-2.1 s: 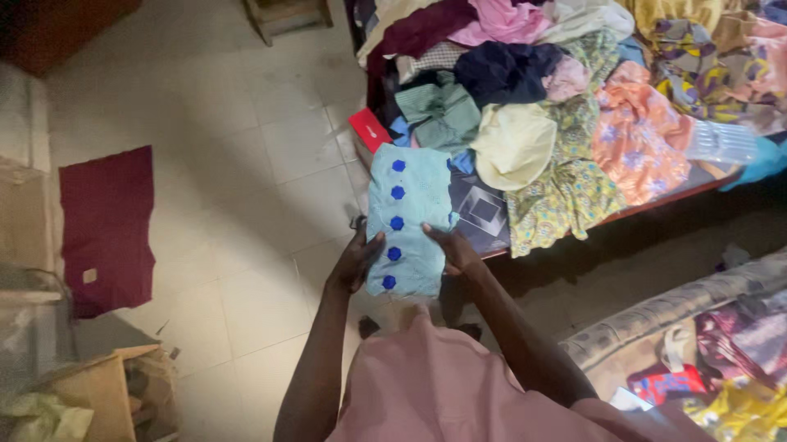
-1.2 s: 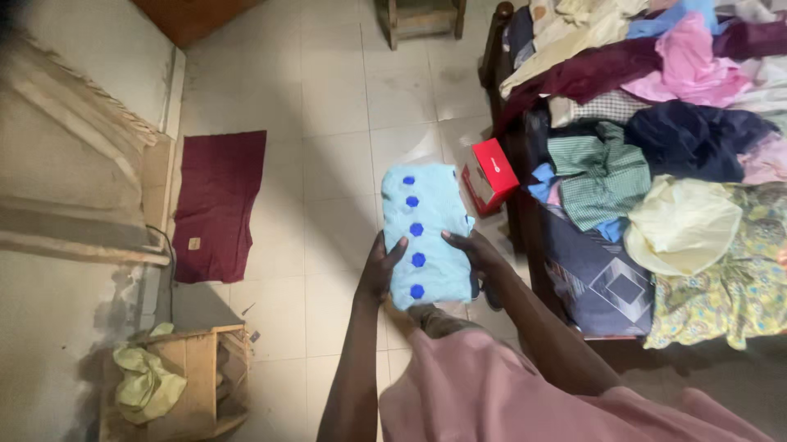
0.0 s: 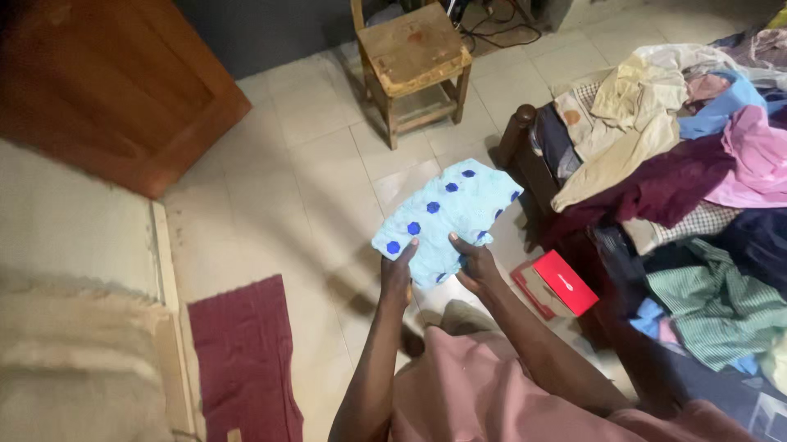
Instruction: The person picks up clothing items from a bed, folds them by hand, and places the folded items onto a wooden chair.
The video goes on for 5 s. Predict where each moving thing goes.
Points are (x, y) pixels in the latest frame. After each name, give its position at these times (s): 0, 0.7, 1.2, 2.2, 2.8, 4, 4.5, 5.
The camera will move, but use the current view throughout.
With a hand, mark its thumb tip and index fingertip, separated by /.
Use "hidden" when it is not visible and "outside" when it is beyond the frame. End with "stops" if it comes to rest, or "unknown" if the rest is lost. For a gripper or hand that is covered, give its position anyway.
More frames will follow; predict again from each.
light blue cloth with dark blue dots: (445, 219) (403, 81) (384, 29) (386, 16) (379, 47) (372, 5) (380, 27) (383, 27)
left hand: (417, 243)/(408, 227) (370, 76)/(367, 72) (345, 10)/(348, 12) (349, 23)/(358, 29) (377, 43)/(376, 50) outside (370, 26)/(365, 16) (371, 18)/(370, 13)
right hand: (456, 239)/(448, 230) (448, 55)/(440, 53) (417, 4)/(418, 12) outside (374, 17)/(380, 13) outside (383, 14)/outside (380, 1)/outside

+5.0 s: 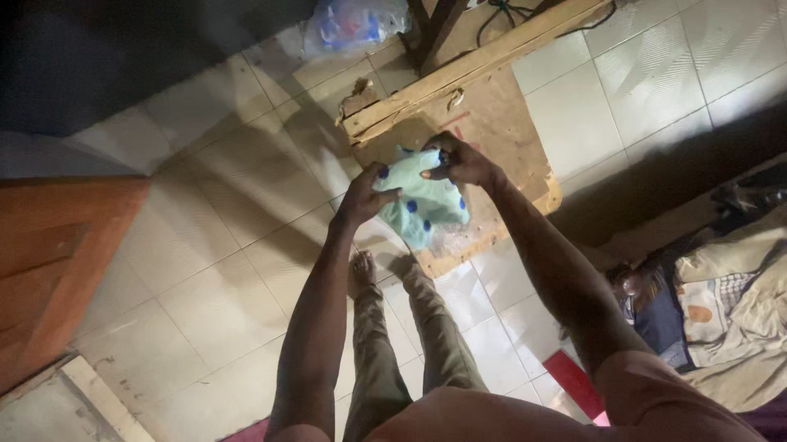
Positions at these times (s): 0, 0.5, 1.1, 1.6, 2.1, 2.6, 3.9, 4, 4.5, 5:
light blue cloth with dark blue dots: (422, 196) (388, 173) (385, 161) (394, 169) (394, 169) (394, 169) hidden hidden hidden hidden
left hand: (400, 194)/(391, 169) (362, 157)/(336, 148) (399, 178)/(377, 149) (443, 270)/(438, 245) (542, 380)/(541, 360) outside outside outside outside outside
right hand: (424, 176)/(421, 148) (392, 131)/(400, 111) (402, 180)/(402, 145) (453, 268)/(456, 249) (549, 400)/(543, 381) outside outside outside outside outside

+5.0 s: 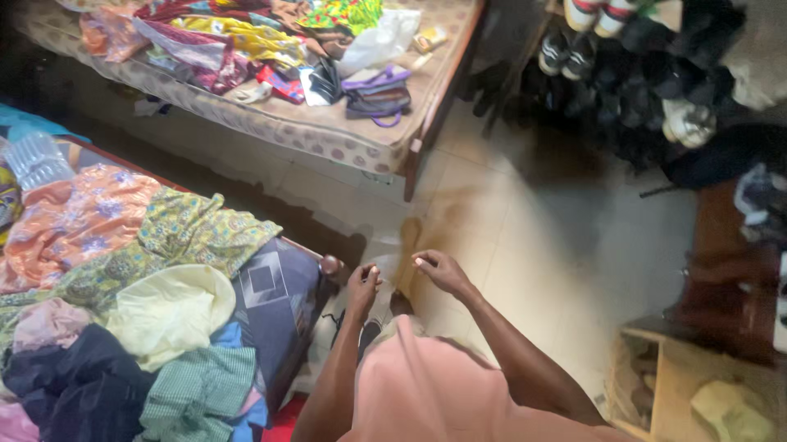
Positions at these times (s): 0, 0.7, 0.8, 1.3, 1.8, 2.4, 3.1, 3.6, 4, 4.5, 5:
brown garment: (327, 41) (327, 41) (327, 41) (327, 41) (327, 41) (327, 41) (312, 39) (280, 24) (243, 6) (203, 37) (167, 78)
left hand: (376, 269)/(375, 266) (314, 138)/(314, 138) (305, 127)/(305, 129) (253, 83)/(255, 86) (207, 46)/(211, 51) outside outside outside outside outside outside
right hand: (416, 262)/(414, 258) (348, 121)/(347, 124) (338, 107)/(338, 112) (282, 69)/(284, 77) (231, 41)/(235, 50) (278, 25)/(284, 23) (321, 10)/(330, 9) outside outside (229, 3)/outside (227, 73)/(232, 76)

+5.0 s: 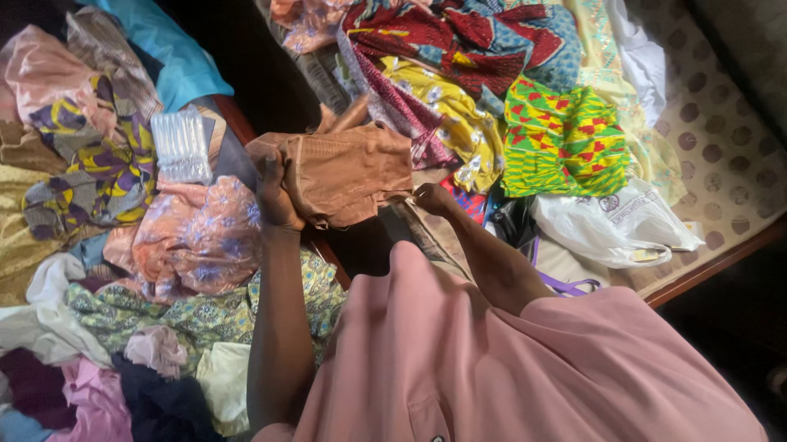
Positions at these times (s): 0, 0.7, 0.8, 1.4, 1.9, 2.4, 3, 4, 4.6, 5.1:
brown garment: (344, 172) (314, 253) (303, 259) (315, 258) (317, 227) (374, 206) (347, 263) (396, 239) (411, 215) (422, 232)
left hand: (273, 153)/(281, 148) (260, 249)/(271, 248) (233, 265)/(245, 263) (183, 299)/(200, 285) (249, 313)/(227, 293) (268, 240)/(266, 232) (312, 299)/(302, 280) (338, 249)/(331, 244) (361, 266)/(338, 241) (380, 253)/(383, 248)
right hand: (412, 202)/(415, 195) (332, 248)/(315, 240) (327, 249)/(313, 242) (302, 305)/(284, 262) (353, 249)/(319, 243) (432, 221)/(415, 203) (339, 269)/(320, 254) (423, 272)/(420, 240) (414, 200)/(401, 188) (412, 211)/(398, 203)

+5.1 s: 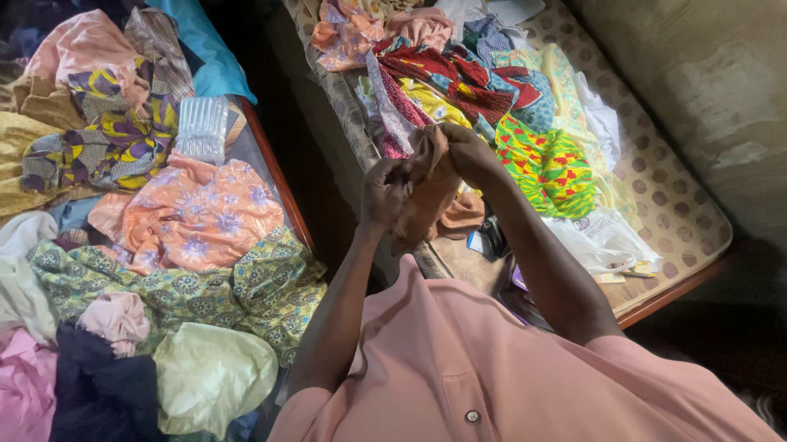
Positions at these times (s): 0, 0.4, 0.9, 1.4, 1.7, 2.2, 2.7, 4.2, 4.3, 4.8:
brown garment: (430, 190) (401, 185) (368, 209) (364, 207) (347, 198) (412, 168) (373, 208) (395, 174) (379, 176) (336, 192)
left hand: (406, 168)/(409, 164) (366, 138)/(364, 151) (322, 148)/(323, 163) (284, 167)/(302, 177) (261, 172)/(271, 176) (343, 188)/(334, 187) (332, 157)/(337, 148) (282, 155)/(279, 160) (243, 157)/(240, 160) (226, 201)/(226, 199)
right hand: (436, 139)/(423, 133) (418, 160)/(413, 140) (372, 183)/(363, 172) (333, 214)/(345, 213) (368, 153)/(362, 164) (450, 89)/(443, 108) (393, 175)/(387, 141) (450, 117)/(447, 101) (446, 110)/(438, 92) (388, 93)/(380, 80)

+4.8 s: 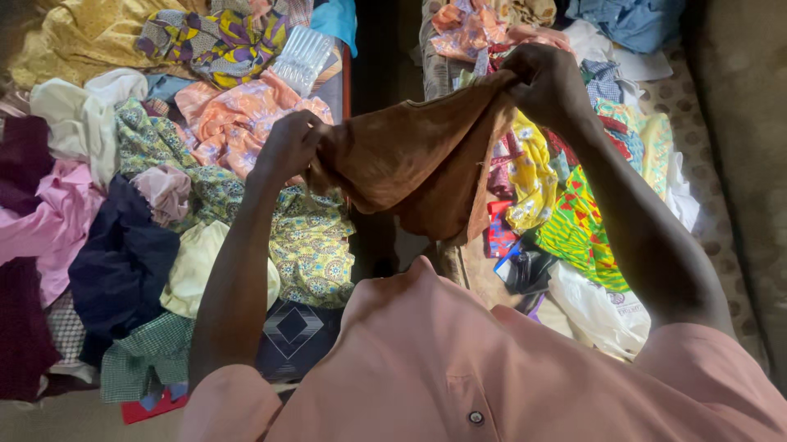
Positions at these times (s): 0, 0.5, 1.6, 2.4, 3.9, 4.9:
brown garment: (416, 157) (401, 143) (361, 103) (391, 100) (444, 184) (461, 198)
left hand: (316, 123)/(316, 122) (305, 111)/(298, 119) (266, 88)/(262, 85) (312, 54)/(303, 51) (445, 147)/(459, 139) (460, 165)/(456, 165)
right hand: (507, 86)/(506, 71) (506, 66)/(506, 56) (462, 30)/(458, 23) (462, 38)/(466, 30) (451, 159)/(457, 130) (533, 183)/(487, 175)

